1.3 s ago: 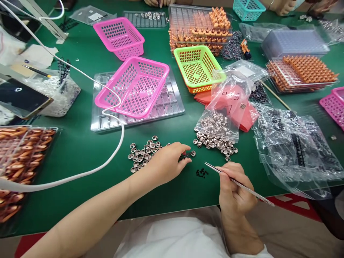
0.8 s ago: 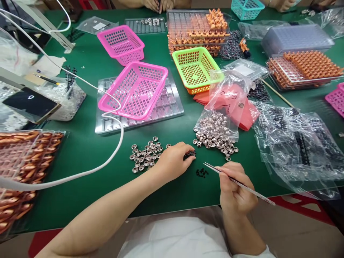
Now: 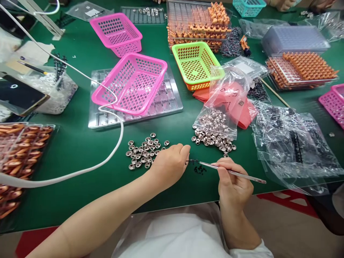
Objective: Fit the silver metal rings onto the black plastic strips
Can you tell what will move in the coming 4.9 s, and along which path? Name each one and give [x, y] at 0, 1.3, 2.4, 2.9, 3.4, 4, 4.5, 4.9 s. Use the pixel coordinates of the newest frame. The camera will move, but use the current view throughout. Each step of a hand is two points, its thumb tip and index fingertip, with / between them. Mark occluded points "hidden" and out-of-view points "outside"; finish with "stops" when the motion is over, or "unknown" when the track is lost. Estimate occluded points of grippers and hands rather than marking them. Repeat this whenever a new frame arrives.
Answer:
metal tweezers: [232, 172] [215, 187] [223, 166] [237, 169] [237, 171] [235, 172] [229, 175] [227, 177]
black plastic strip: [191, 161] [190, 158] [191, 162] [182, 158] [182, 163] stops
left hand: [184, 153]/[186, 153] [181, 156]/[183, 155] [186, 156]/[187, 157] [192, 160]/[195, 157] [193, 163]/[197, 160] [192, 164]/[197, 160] [196, 166]/[196, 163] [197, 167]/[195, 162]
right hand: [220, 167]/[221, 167] [206, 179]/[207, 180] [216, 165]/[216, 167] [227, 164]/[229, 165] [225, 165]/[227, 165] [221, 165]/[223, 166] [213, 168]/[214, 166] [210, 171]/[211, 168]

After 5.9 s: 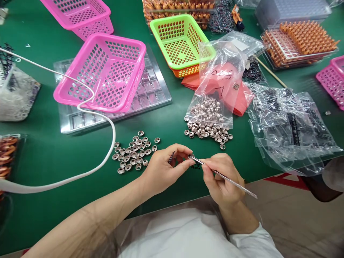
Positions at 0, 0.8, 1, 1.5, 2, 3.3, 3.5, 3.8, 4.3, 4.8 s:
metal tweezers: [224, 177] [217, 181] [218, 181] [219, 180] [219, 180] [219, 182] [218, 182] [216, 184] [214, 185] [220, 183]
right hand: [205, 168]/[206, 164] [200, 170]/[200, 167] [201, 169]/[201, 167] [202, 168]/[202, 167] [202, 168]/[202, 167] [202, 169]/[202, 168] [200, 170]/[201, 168] [199, 171]/[198, 169] [199, 171]/[196, 168] [203, 169]/[203, 168]

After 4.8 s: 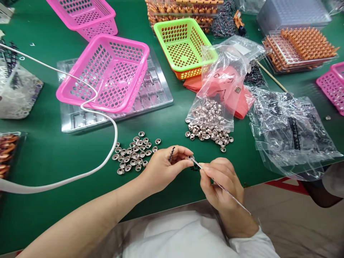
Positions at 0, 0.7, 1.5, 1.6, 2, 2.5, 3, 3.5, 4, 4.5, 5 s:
metal tweezers: [221, 186] [222, 185] [236, 178] [236, 178] [231, 181] [230, 182] [225, 182] [231, 180] [232, 179] [234, 180] [241, 189]
black plastic strip: [171, 154] [172, 158] [173, 156] [173, 156] [174, 161] [174, 162] [175, 159] [149, 142] [179, 136] [183, 137] [189, 164]
silver metal ring: [191, 158] [191, 160] [194, 163] [194, 163] [194, 163] [194, 163] [193, 162] [153, 148] hidden hidden hidden
left hand: [194, 162]/[192, 156] [194, 163]/[193, 158] [197, 168]/[195, 162] [197, 169]/[196, 162] [196, 167]/[196, 162] [195, 166]/[197, 162] [194, 165]/[194, 161] [154, 149]/[145, 152] [185, 142]/[182, 133] [186, 139]/[186, 136] [181, 157]/[184, 156]
right hand: [204, 172]/[203, 171] [203, 171]/[203, 170] [217, 171]/[221, 168] [216, 171]/[220, 169] [210, 172]/[212, 170] [209, 172]/[210, 171] [206, 173]/[206, 171] [211, 170]/[214, 169] [213, 170]/[216, 169] [215, 170]/[219, 170] [222, 180]/[226, 179]

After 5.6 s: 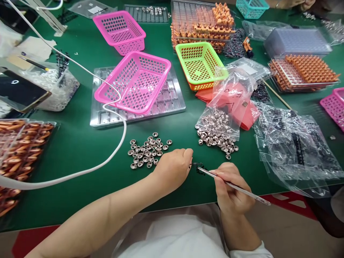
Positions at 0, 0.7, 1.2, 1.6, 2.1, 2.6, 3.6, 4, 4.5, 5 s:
metal tweezers: [234, 186] [232, 184] [231, 179] [229, 180] [240, 172] [240, 175] [233, 179] stops
black plastic strip: [195, 164] [194, 163] [194, 170] [193, 177] [186, 161] [185, 162] [188, 165] [185, 163] stops
left hand: [188, 157]/[188, 158] [187, 157]/[187, 159] [190, 171]/[195, 169] [195, 185]/[199, 185] [199, 168]/[200, 167] [198, 165]/[199, 163] [200, 166]/[200, 161] [203, 167]/[203, 160] [203, 168]/[201, 161] [203, 168]/[200, 162]
right hand: [216, 177]/[219, 176] [214, 176]/[217, 174] [218, 175]/[219, 176] [218, 179]/[219, 180] [231, 167]/[232, 168] [228, 168]/[230, 169] [215, 170]/[217, 169] stops

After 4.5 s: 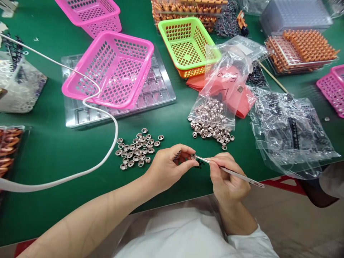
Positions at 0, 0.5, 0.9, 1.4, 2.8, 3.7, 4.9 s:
metal tweezers: [229, 171] [228, 171] [227, 171] [227, 171] [219, 183] [221, 183] [223, 182]
right hand: [211, 163]/[212, 163] [209, 164]/[211, 162] [209, 164]/[210, 162] [209, 164]/[209, 162] [202, 169]/[204, 168] [203, 169]/[206, 168] [205, 169]/[206, 169]

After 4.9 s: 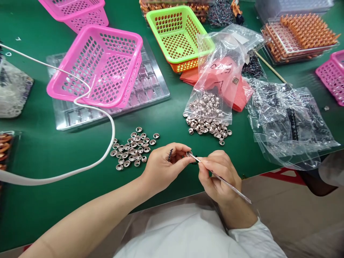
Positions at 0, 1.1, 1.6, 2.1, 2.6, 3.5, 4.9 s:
metal tweezers: [220, 178] [222, 176] [219, 175] [222, 175] [221, 176] [231, 174] [227, 176]
black plastic strip: [170, 155] [169, 150] [169, 152] [170, 152] [169, 154] [147, 140] [188, 150]
left hand: [194, 158]/[191, 152] [196, 158]/[192, 151] [194, 157]/[191, 152] [196, 158]/[192, 153] [195, 158]/[191, 153] [156, 142]/[154, 133] [181, 145]/[180, 147]
right hand: [201, 165]/[202, 165] [204, 164]/[206, 163] [201, 164]/[202, 163] [204, 164]/[205, 163] [203, 164]/[204, 164] [211, 165]/[216, 165] [207, 167]/[210, 165]

